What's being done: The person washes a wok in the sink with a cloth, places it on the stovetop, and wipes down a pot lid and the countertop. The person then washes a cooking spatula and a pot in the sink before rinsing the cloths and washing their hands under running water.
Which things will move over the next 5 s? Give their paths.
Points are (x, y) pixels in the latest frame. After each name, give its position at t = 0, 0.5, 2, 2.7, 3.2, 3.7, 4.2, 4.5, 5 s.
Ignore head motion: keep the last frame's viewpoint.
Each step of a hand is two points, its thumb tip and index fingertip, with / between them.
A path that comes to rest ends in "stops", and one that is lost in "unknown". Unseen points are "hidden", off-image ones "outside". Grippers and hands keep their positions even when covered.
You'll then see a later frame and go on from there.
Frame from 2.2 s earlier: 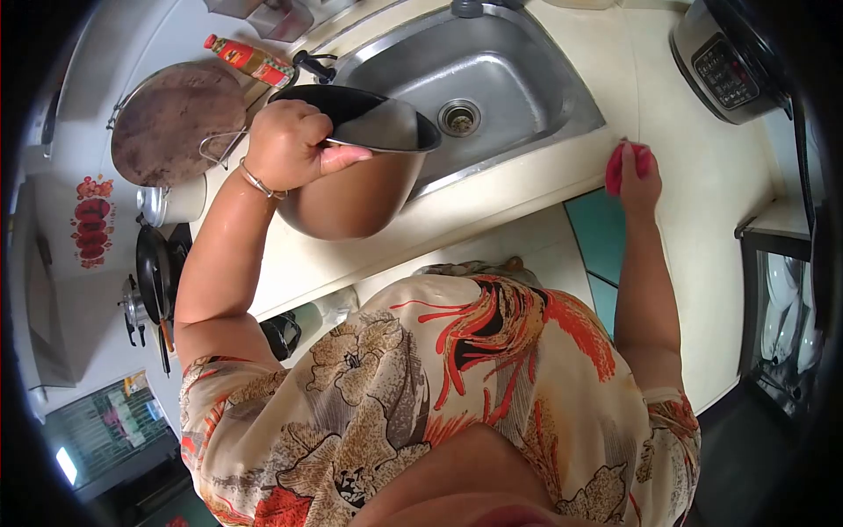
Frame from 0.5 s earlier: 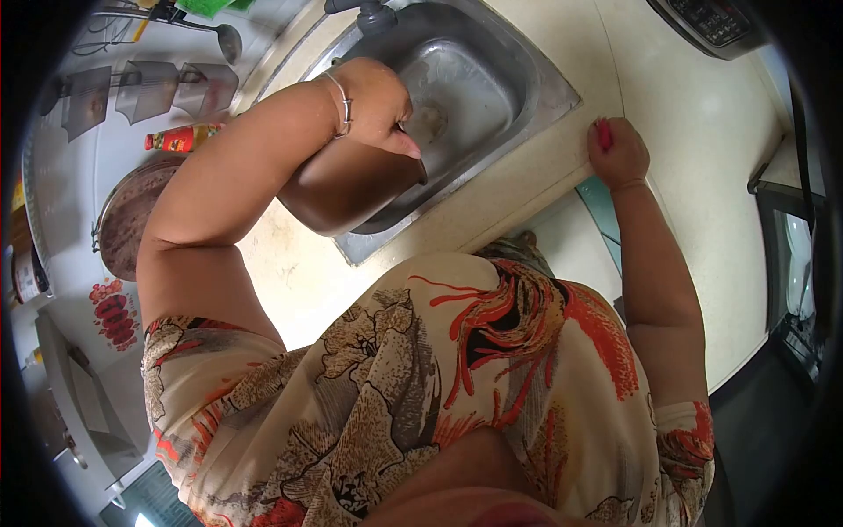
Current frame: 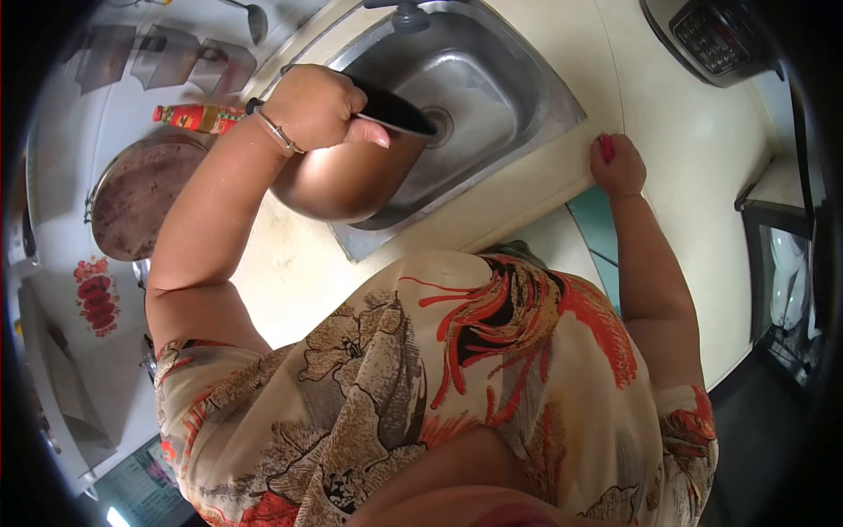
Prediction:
copper-colored inner pot: (352, 152) (364, 145) (433, 92) (442, 109) (430, 127) stops
pink cloth: (606, 148) (603, 150) (454, 89) (457, 103) (456, 103) (455, 104) (454, 104) (435, 104) (408, 106)
left hand: (382, 144)/(341, 113) (385, 133)/(349, 114) (438, 101)/(431, 106) (442, 113)/(431, 112) (441, 126)/(437, 126) (444, 138)/(442, 139) (457, 123)/(460, 116) (417, 158)/(416, 154) (416, 115)/(409, 107)
right hand: (597, 140)/(605, 145) (594, 144)/(602, 144) (473, 4)/outside (470, 165)/(471, 147) (483, 153)/(477, 152) stops

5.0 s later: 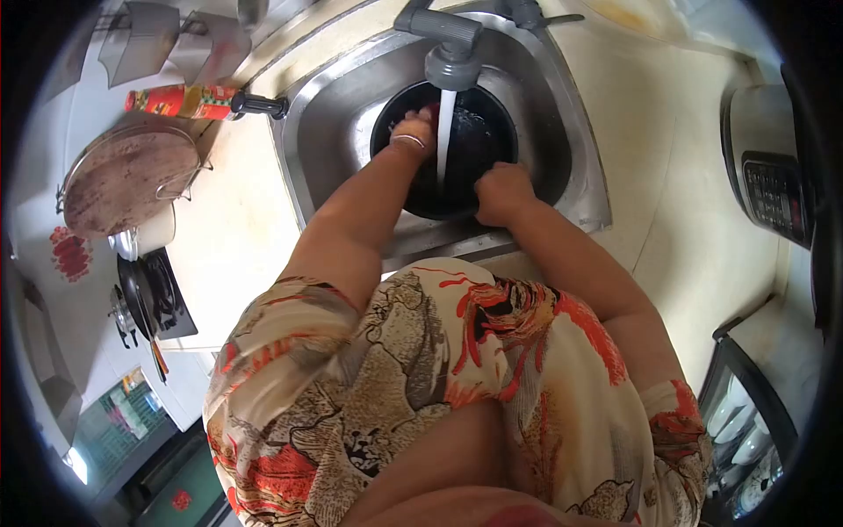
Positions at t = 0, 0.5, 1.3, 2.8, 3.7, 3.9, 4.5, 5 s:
copper-colored inner pot: (444, 148) (441, 146) (445, 138) (429, 147) (442, 128) (440, 136) stops
pink cloth: (424, 116) (507, 109) (487, 130) hidden (477, 177) (409, 168) (417, 133) (423, 110)
left hand: (431, 130)/(425, 116) (488, 115)/(503, 95) (487, 135)/(486, 139) (456, 85)/(442, 79) (468, 190)/(463, 184) (405, 170)/(397, 161) (447, 159)/(447, 133) (443, 134)/(437, 118)
right hand: (490, 207)/(491, 199) (492, 210)/(493, 201) (490, 187)/(508, 124) (468, 220)/(490, 174) (463, 207)/(496, 171) stops

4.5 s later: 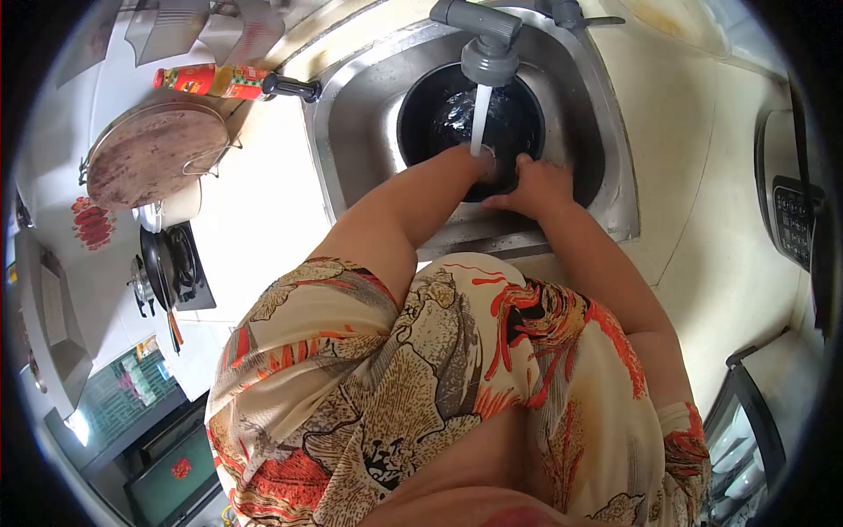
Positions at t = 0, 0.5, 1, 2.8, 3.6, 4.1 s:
pink cloth: (450, 126) (458, 103) (483, 133) (525, 122) (531, 161) (461, 143)
left hand: (479, 154)/(481, 128) (477, 129)/(472, 112) (465, 113)/(459, 111) (516, 112)/(522, 111) (524, 185)/(524, 172) (446, 138)/(450, 132)
right hand: (494, 206)/(527, 171) (491, 206)/(526, 171) (493, 208)/(527, 171) (497, 205)/(532, 158) (546, 142)/(543, 147) (533, 151)/(539, 154)

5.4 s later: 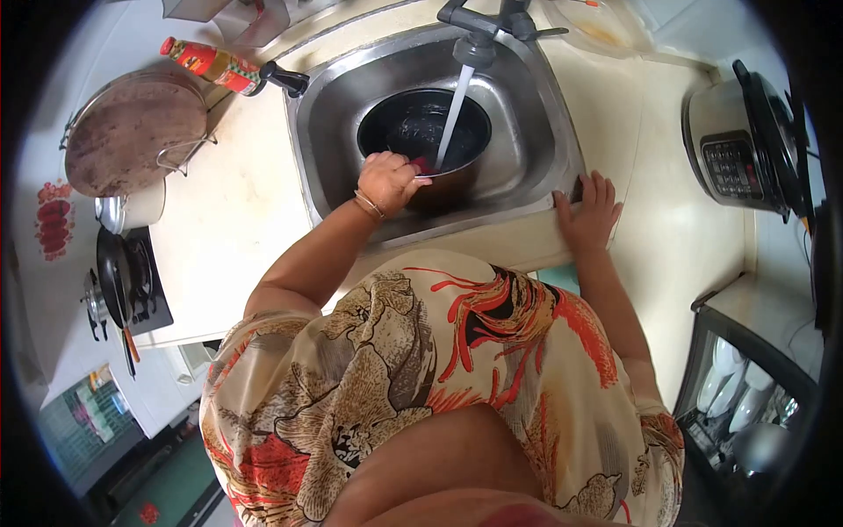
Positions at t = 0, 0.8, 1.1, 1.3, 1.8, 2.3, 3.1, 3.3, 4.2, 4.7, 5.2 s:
copper-colored inner pot: (424, 142) (401, 150) (399, 135) (397, 128) (418, 136) (464, 133) (395, 139) (394, 135) (399, 121) (404, 133) (419, 127)
left hand: (427, 183)/(417, 173) (358, 126)/(359, 142) (332, 118)/(344, 131) (323, 122)/(340, 131) (349, 115)/(364, 130) (412, 97)/(428, 114) (335, 120)/(353, 134) (345, 118)/(350, 140) (417, 166)/(388, 156) (418, 183)/(397, 166) (420, 186)/(398, 166)
right hand: (559, 196)/(585, 176) (562, 192)/(587, 168) (562, 191)/(587, 168) (562, 192)/(587, 169) (561, 191)/(586, 168) (561, 191)/(586, 169) (561, 192)/(586, 169) (562, 164)/(582, 144) (543, 48)/(557, 25) (537, 33)/(548, 26) (484, 117)/(485, 124)

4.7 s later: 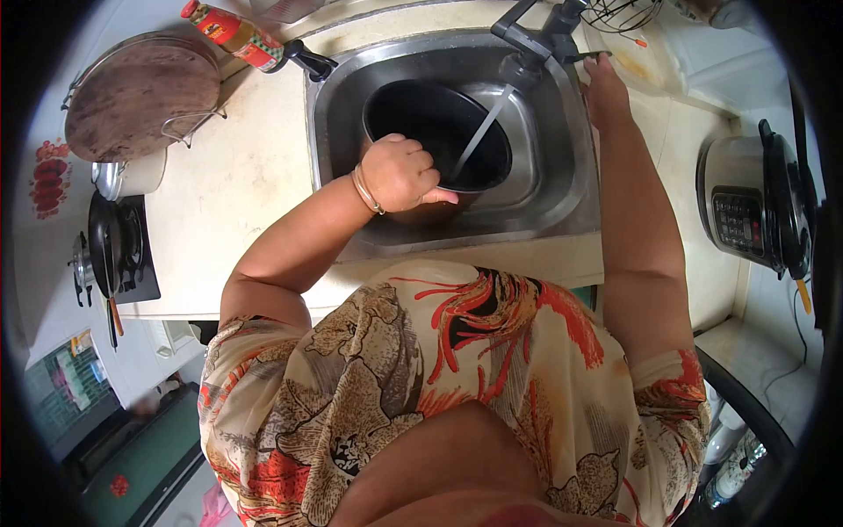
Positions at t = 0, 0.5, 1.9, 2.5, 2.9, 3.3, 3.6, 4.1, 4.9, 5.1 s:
copper-colored inner pot: (437, 145) (450, 138) (388, 175) (361, 121) (364, 113) (377, 144) (393, 154) (393, 158) (393, 164) (395, 153)
left hand: (444, 199)/(425, 178) (448, 204)/(429, 181) (289, 196)/(283, 210) (276, 192)/(264, 215) (278, 187)/(264, 217) (279, 178)/(264, 202) (300, 178)/(282, 198) (299, 168)/(279, 190) (301, 168)/(282, 190) (301, 182)/(282, 203)
right hand: (581, 61)/(591, 54) (514, 136)/(512, 142) (496, 187)/(494, 179) (418, 173)/(421, 174) (417, 156)/(417, 173) (441, 162)/(446, 159) (453, 179)/(459, 176) (456, 194)/(456, 186) (457, 202)/(459, 196) (453, 186)/(461, 184)

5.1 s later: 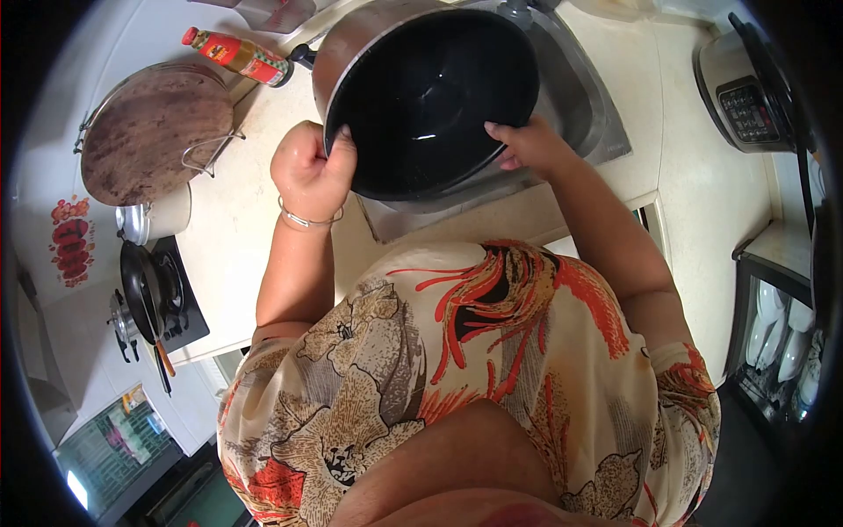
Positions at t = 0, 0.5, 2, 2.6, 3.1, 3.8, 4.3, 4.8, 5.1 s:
copper-colored inner pot: (427, 97) (403, 69) (495, 79) (566, 95) (583, 97) (698, 116) (725, 92) (698, 35) (684, 27)
left hand: (345, 129)/(330, 153) (350, 155)/(337, 165) (350, 178)/(345, 165) (415, 112)/(408, 106) (447, 88)/(447, 79) (617, 28)/(612, 14) (624, 42)/(628, 32) (628, 83)/(633, 59) (597, 115)/(607, 96)
right hand: (486, 125)/(492, 128) (476, 90)/(475, 92) (582, 42)/(546, 39) (645, 89)/(610, 70) (695, 128)/(664, 100) (744, 140)/(723, 110) (758, 143)/(743, 119) (736, 98)/(724, 80) (723, 86)/(716, 71)

